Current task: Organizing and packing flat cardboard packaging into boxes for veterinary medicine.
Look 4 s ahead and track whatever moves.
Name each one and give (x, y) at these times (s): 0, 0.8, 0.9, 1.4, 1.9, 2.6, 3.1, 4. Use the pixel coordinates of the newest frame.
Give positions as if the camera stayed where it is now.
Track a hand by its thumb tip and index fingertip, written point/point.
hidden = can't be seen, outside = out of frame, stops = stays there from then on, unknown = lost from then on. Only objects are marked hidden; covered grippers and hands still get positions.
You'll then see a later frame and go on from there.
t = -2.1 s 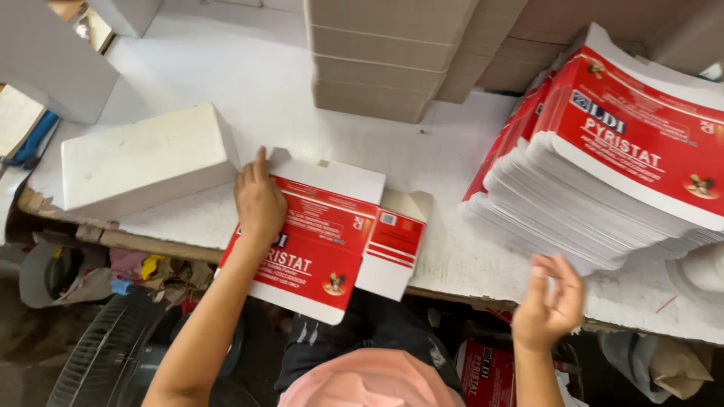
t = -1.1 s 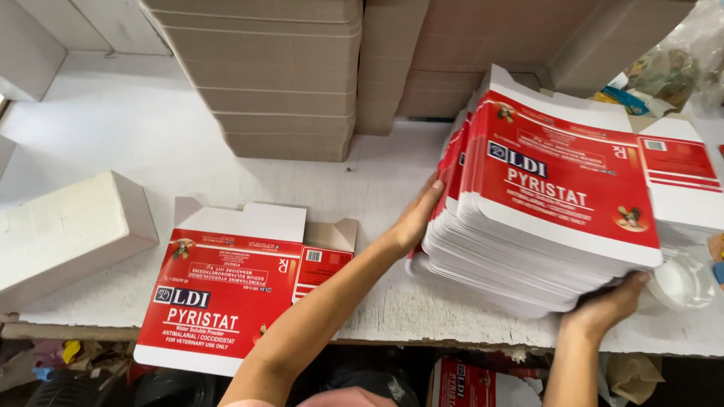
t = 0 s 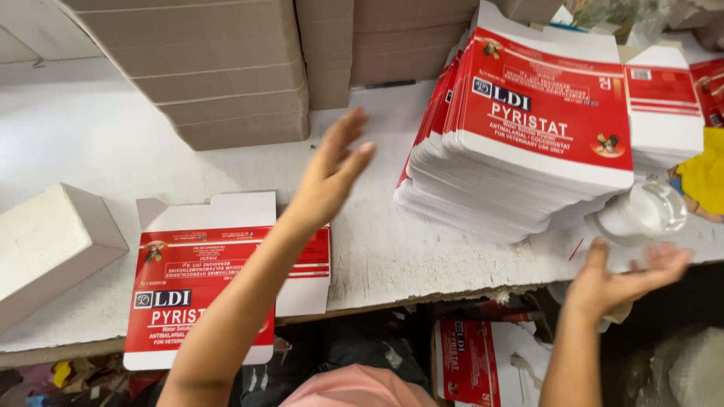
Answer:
red and white flat Pyristat carton: (209, 283) (209, 283) (225, 276) (305, 308) (308, 312) (308, 312) (309, 321) (308, 325)
clear plastic container of white glue: (645, 211) (648, 218) (630, 230) (630, 230) (630, 230) (641, 227) (542, 243) (542, 243)
left hand: (368, 147)/(358, 109) (161, 257)/(109, 234) (196, 263)/(132, 231) (259, 294)/(215, 248) (262, 292)/(241, 258) (275, 300)/(242, 260) (273, 303)/(233, 262) (274, 303)/(229, 265)
right hand: (591, 247)/(677, 252) (605, 239)/(699, 244) (618, 255)/(690, 265) (379, 265)/(414, 213) (621, 241)/(674, 226) (626, 236)/(663, 224) (514, 265)/(501, 254) (300, 274)/(281, 254)

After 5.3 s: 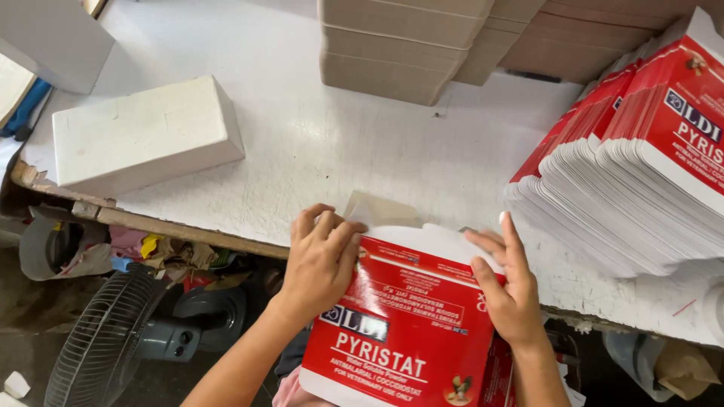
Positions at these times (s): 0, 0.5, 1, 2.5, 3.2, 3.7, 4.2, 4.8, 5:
red and white flat Pyristat carton: (405, 317) (372, 286) (369, 263) (385, 300) (369, 268) (314, 294) stops
red and white flat Pyristat carton: hidden hidden hidden hidden (710, 122) (704, 127) (571, 185) (432, 247) (414, 262)
left hand: (355, 237)/(361, 225) (314, 203)/(314, 211) (379, 247)/(341, 190) (381, 231)/(349, 194) (421, 268)/(425, 228) (424, 269)/(423, 227) (405, 257)/(402, 213) (345, 196)/(362, 208) (340, 198)/(356, 205)
right hand: (482, 256)/(510, 212) (429, 202)/(435, 171) (402, 197)/(400, 150) (498, 218)/(503, 180) (495, 223)/(533, 192) (674, 208)/(708, 174) unknown

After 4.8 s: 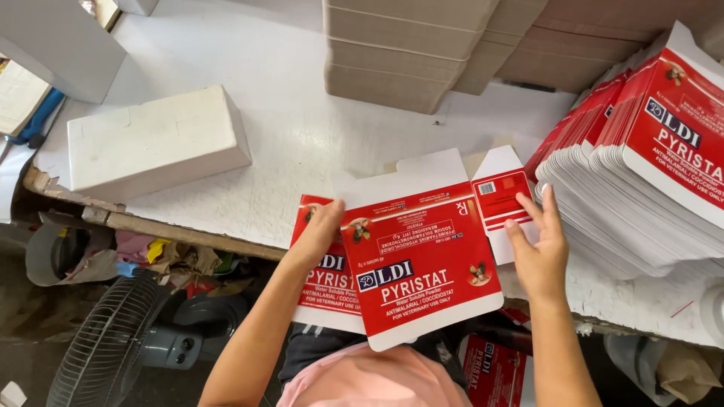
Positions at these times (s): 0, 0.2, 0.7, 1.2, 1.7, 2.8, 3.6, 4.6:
red and white flat Pyristat carton: (424, 249) (407, 263) (402, 267) (409, 285) (370, 264) (393, 274) (390, 274) (388, 266)
left hand: (341, 201)/(358, 214) (336, 203)/(351, 211) (326, 184)/(339, 190) (329, 188)/(340, 217) (327, 226)/(310, 193) (368, 260)/(331, 201) (365, 259)/(326, 204) (368, 254)/(328, 206)
right hand: (508, 221)/(547, 185) (509, 227)/(537, 181) (496, 229)/(499, 188) (501, 226)/(472, 194) (462, 239)/(490, 186) outside unknown

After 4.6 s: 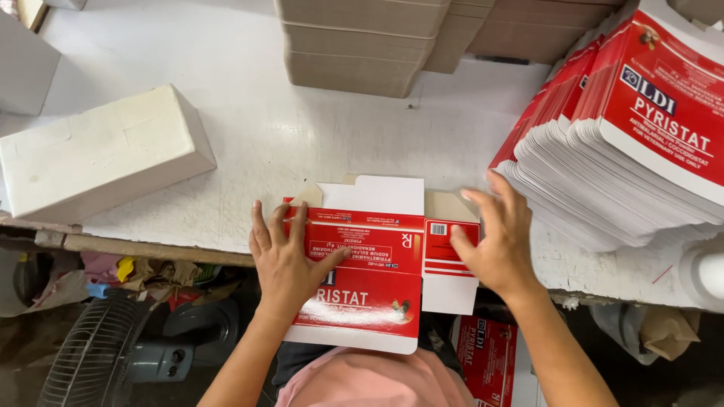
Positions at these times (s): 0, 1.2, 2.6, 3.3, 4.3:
red and white flat Pyristat carton: (368, 269) (376, 285) (348, 283) (350, 262) (352, 260)
left hand: (347, 254)/(300, 207) (308, 216)/(308, 188) (341, 246)/(284, 186) (356, 228)/(326, 196) (367, 261)/(355, 219)
right hand: (450, 231)/(461, 197) (457, 201)/(492, 153) (464, 201)/(466, 165) (431, 201)/(437, 169) (634, 213)/(653, 192)

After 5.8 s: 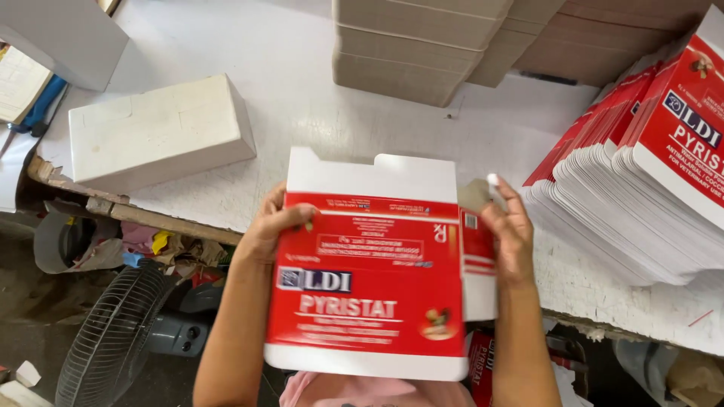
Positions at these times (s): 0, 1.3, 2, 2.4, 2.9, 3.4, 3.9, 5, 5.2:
red and white flat Pyristat carton: (373, 271) (383, 261) (414, 270) (373, 268) (367, 269) (380, 274) (380, 251) (387, 226) (395, 221)
left hand: (308, 212)/(304, 195) (353, 239)/(314, 198) (349, 204)/(350, 182) (311, 198)/(307, 193) (366, 233)/(322, 178) (376, 239)/(331, 183) (371, 205)/(333, 171) (269, 168)/(278, 174) (298, 181)/(281, 161)
right hand: (493, 213)/(493, 178) (346, 221)/(332, 192) (500, 198)/(540, 156) (414, 184)/(427, 142) (387, 257)/(392, 221) (496, 200)/(499, 160) (461, 193)/(508, 161) (548, 197)/(585, 175) (573, 176)/(607, 161)

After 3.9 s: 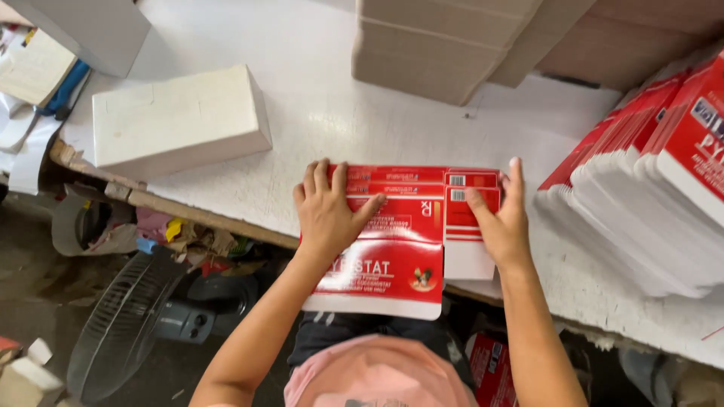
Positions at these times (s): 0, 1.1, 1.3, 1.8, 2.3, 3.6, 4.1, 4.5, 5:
red and white flat Pyristat carton: (387, 251) (398, 227) (406, 222) (400, 245) (389, 257) (392, 275) (372, 246) (364, 228) (366, 222)
left hand: (380, 204)/(343, 169) (283, 164)/(291, 170) (312, 178)/(296, 158) (320, 205)/(283, 183) (288, 254)/(227, 254) (321, 249)/(321, 214) (300, 199)/(299, 189) (252, 170)/(206, 85) (205, 168)/(178, 95)
right hand: (470, 196)/(519, 166) (561, 204)/(600, 183) (588, 184)/(623, 170) (519, 235)/(611, 168) (502, 287)/(630, 254) (536, 274)/(601, 212) (491, 213)/(529, 163) (446, 180)/(482, 145) (447, 174)/(484, 144)

